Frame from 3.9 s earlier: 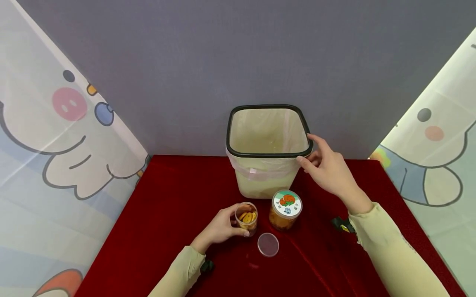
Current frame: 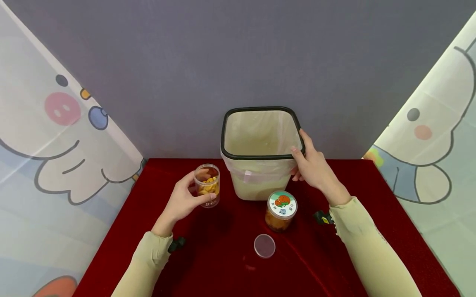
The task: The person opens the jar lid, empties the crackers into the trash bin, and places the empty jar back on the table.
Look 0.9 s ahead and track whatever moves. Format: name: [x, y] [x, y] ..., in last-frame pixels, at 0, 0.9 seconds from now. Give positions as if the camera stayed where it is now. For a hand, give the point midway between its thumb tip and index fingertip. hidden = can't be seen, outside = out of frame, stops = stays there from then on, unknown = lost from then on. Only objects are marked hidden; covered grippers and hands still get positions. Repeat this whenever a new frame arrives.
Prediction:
small clear plastic jar: [208, 186] [200, 156]
yellow crackers: [209, 186] [199, 157]
left hand: [209, 185] [203, 154]

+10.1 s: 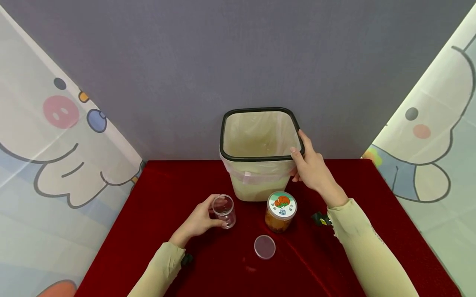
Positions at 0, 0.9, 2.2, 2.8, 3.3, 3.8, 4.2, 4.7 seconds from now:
left hand: [224, 214] [217, 217] [231, 240] [255, 231] [268, 214] [279, 208] stops
right hand: [296, 138] [300, 142] [298, 194] [288, 209] [284, 213] stops

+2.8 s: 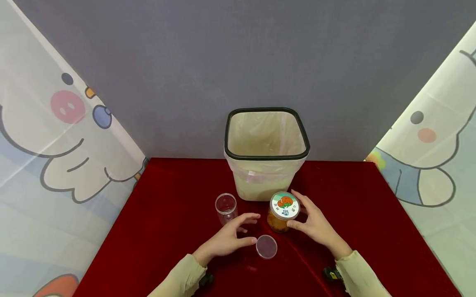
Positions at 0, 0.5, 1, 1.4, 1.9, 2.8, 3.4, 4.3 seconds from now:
left hand: [257, 231] [271, 214] [282, 208] stops

